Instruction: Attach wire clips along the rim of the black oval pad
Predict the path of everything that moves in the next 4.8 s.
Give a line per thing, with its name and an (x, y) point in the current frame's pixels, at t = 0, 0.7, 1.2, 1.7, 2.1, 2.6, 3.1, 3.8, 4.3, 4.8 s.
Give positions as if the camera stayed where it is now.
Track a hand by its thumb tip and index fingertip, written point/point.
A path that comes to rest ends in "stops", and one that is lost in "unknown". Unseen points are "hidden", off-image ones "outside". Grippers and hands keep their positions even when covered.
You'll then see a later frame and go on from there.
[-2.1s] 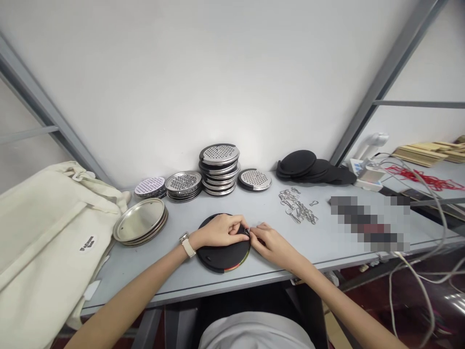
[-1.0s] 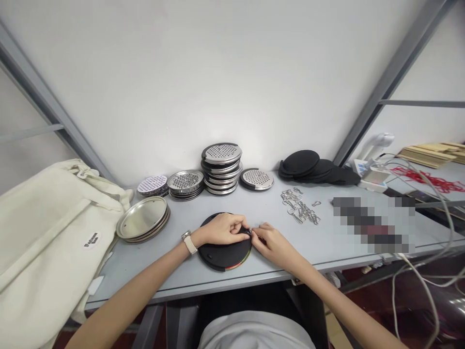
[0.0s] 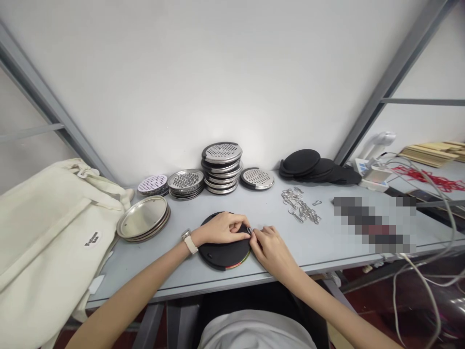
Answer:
left hand: (249, 238)/(248, 232) (250, 238)/(249, 231) (249, 236)/(248, 232) (248, 228)/(246, 231) (250, 232)/(247, 233) (247, 225)/(246, 229) (250, 234)/(249, 229) (250, 237)/(249, 230) stops
right hand: (253, 235)/(255, 248) (252, 234)/(259, 248) (255, 230)/(259, 242) (253, 232)/(256, 241) (254, 231)/(252, 238) (254, 232)/(254, 241) (254, 231)/(255, 243) stops

